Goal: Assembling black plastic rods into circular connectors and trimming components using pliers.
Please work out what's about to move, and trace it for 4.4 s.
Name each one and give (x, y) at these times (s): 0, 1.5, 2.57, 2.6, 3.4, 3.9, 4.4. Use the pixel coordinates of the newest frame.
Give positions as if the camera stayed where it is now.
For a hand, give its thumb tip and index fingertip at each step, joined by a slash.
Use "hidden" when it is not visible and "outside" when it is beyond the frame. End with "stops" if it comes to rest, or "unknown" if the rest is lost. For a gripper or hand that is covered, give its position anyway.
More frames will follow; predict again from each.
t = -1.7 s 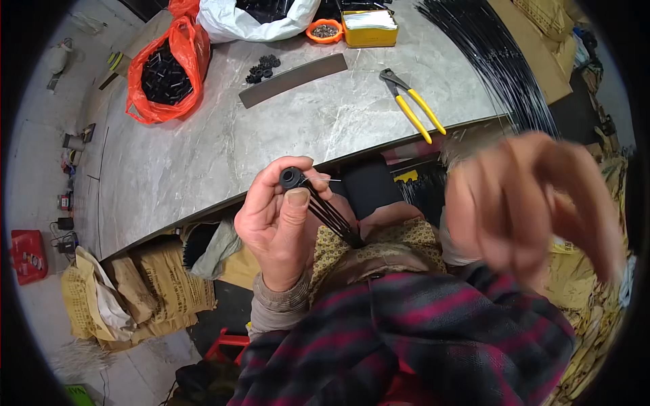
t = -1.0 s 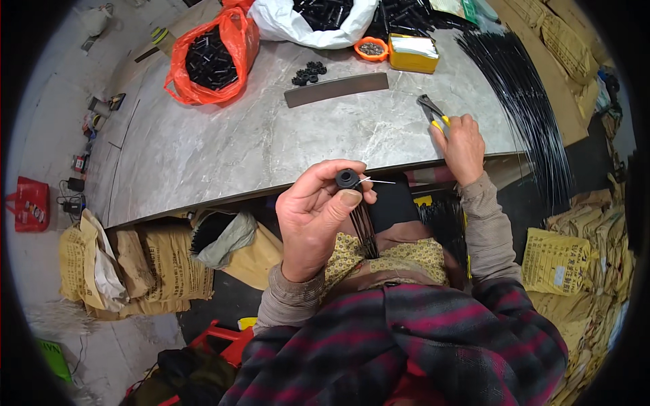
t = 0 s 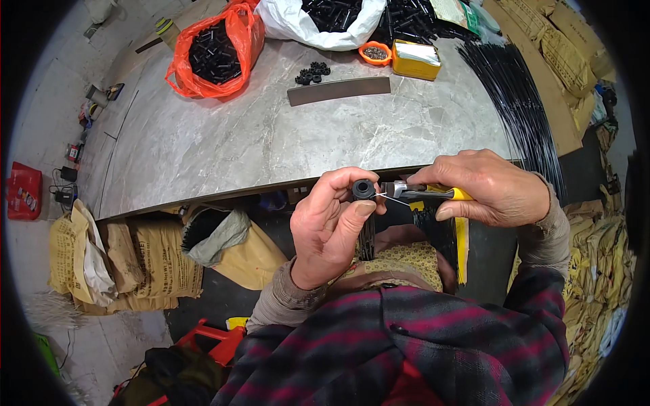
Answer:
black rod bundle with circular connector: (366, 213) (363, 218) (397, 214) (394, 210) (385, 207) (377, 205) (385, 208)
yellow-handled cutting pliers: (427, 193) (424, 193) (434, 222) (429, 220) (435, 218) (426, 197) (432, 216)
left hand: (373, 206)/(365, 175) (373, 219)/(367, 185) (392, 221)/(389, 192) (389, 218)/(385, 189) (389, 209)/(379, 177) (378, 195)/(370, 165) (386, 202)/(383, 170)
right hand: (440, 228)/(417, 181) (464, 183)/(444, 157) (450, 274)/(447, 251) (446, 274)/(444, 250) (455, 273)/(453, 237) (444, 213)/(443, 162) (444, 256)/(431, 219)

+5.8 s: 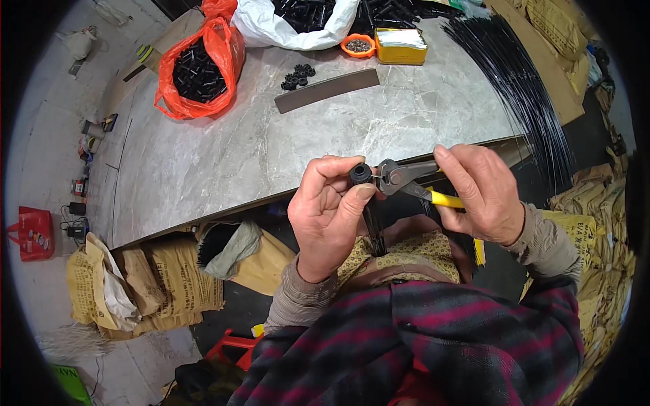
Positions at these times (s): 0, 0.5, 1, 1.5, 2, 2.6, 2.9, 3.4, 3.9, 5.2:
black rod bundle with circular connector: (369, 203) (375, 206) (377, 211) (373, 214) (374, 213) (373, 219) (372, 220) (373, 218) (363, 215) (362, 212)
yellow-handled cutting pliers: (420, 183) (431, 200) (433, 209) (429, 219) (427, 219) (429, 227) (427, 230) (424, 231) (434, 196) (418, 214)
left hand: (370, 186)/(360, 161) (376, 193)/(366, 165) (378, 200)/(367, 171) (376, 201)/(365, 170) (373, 202)/(368, 173) (372, 209)/(366, 177) (373, 211)/(366, 178) (374, 206)/(366, 176) (361, 202)/(357, 174) (361, 205)/(351, 175)
right hand: (448, 200)/(439, 151) (443, 230)/(432, 183) (448, 242)/(431, 210) (441, 253)/(428, 232) (439, 253)/(423, 242) (456, 252)/(420, 239) (452, 248)/(416, 248) (439, 249)/(417, 265) (445, 223)/(433, 216) (441, 239)/(410, 217)

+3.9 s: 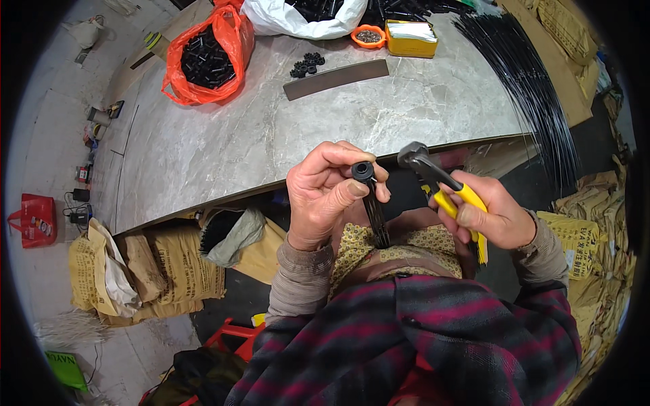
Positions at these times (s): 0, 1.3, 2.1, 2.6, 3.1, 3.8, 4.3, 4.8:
yellow-handled cutting pliers: (442, 186) (425, 203) (435, 193) (427, 186) (424, 178) (425, 174) (427, 170) (428, 168)
right hand: (452, 213)/(440, 207) (448, 229)/(417, 206) (457, 222)/(441, 211) (440, 215)/(423, 178) (440, 193)/(420, 146) (440, 187)/(426, 140) (453, 174)/(429, 135) (450, 168)/(428, 131)

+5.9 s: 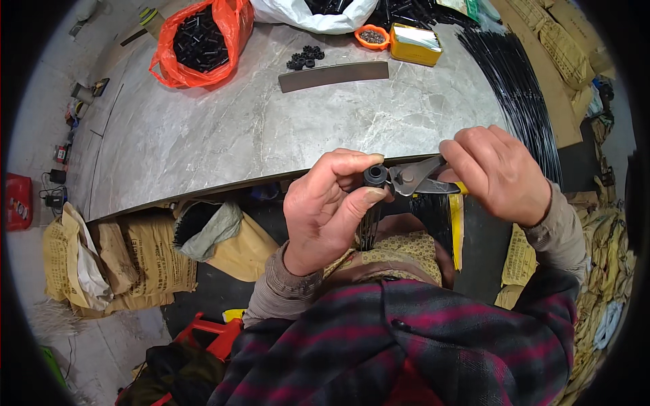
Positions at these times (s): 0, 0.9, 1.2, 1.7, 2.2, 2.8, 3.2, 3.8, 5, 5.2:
black rod bundle with circular connector: (372, 203) (371, 204) (370, 205) (371, 204) (371, 205) (373, 204) (373, 204) (375, 205) (322, 186) (319, 179)
yellow-handled cutting pliers: (435, 177) (430, 181) (428, 180) (428, 179) (429, 179) (428, 177) (430, 178) (435, 176) (430, 113) (428, 113)
right hand: (455, 179)/(448, 144) (444, 182)/(435, 143) (442, 182)/(433, 142) (440, 183)/(433, 147) (444, 183)/(433, 145) (444, 183)/(432, 142) (444, 182)/(438, 145) (449, 177)/(452, 141) (431, 126)/(443, 110) (427, 132)/(437, 113)

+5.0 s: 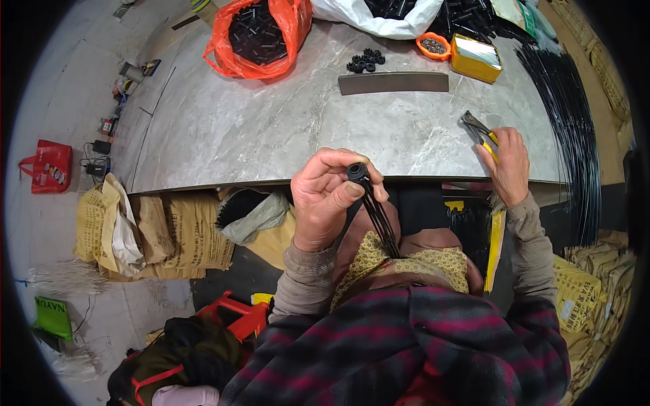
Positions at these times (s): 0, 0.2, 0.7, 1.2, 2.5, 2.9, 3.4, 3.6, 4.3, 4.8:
black rod bundle with circular connector: (373, 204) (371, 195) (386, 197) (380, 188) (389, 208) (386, 213) (387, 221) (387, 219) (385, 216) (383, 213)
small metal fastener: hidden hidden hidden hidden (435, 89) (432, 131) (436, 125) (434, 120) (434, 139) (416, 161)
left hand: (364, 187)/(361, 159) (359, 178)/(354, 157) (368, 179)/(358, 156) (368, 178)/(361, 152) (380, 195)/(372, 163) (377, 200)/(368, 166) (378, 205)/(369, 170) (378, 202)/(367, 169) (375, 198)/(364, 164) (372, 190)/(363, 160)
right hand: (483, 148)/(496, 133) (478, 153)/(490, 135) (472, 69)/(475, 67) (434, 48)/(434, 48) (438, 98)/(443, 91) (436, 142)/(443, 135) (443, 126)/(452, 125) (440, 125)/(437, 112) (436, 141)/(435, 137) (420, 160)/(414, 162)

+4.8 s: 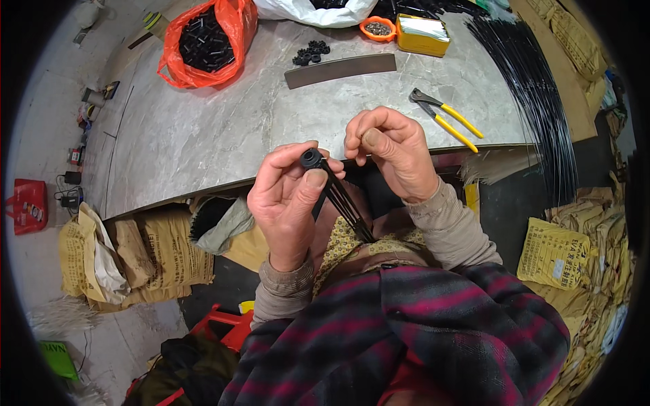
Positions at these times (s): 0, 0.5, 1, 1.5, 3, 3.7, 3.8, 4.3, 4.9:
yellow-handled cutting pliers: (444, 116) (444, 116) (444, 116) (444, 116) (439, 110) (392, 169) (390, 168) (395, 160) (401, 173)
small metal fastener: (363, 136) (329, 161) (331, 162) (334, 162) hidden hidden hidden hidden hidden
right hand: (366, 134)/(362, 138) (335, 168)/(335, 156) (333, 169)/(336, 158) (334, 169)/(336, 158) (440, 123)/(454, 103) (419, 192)/(394, 149) (419, 191)/(392, 145) (425, 181)/(402, 137) (431, 198)/(397, 185)

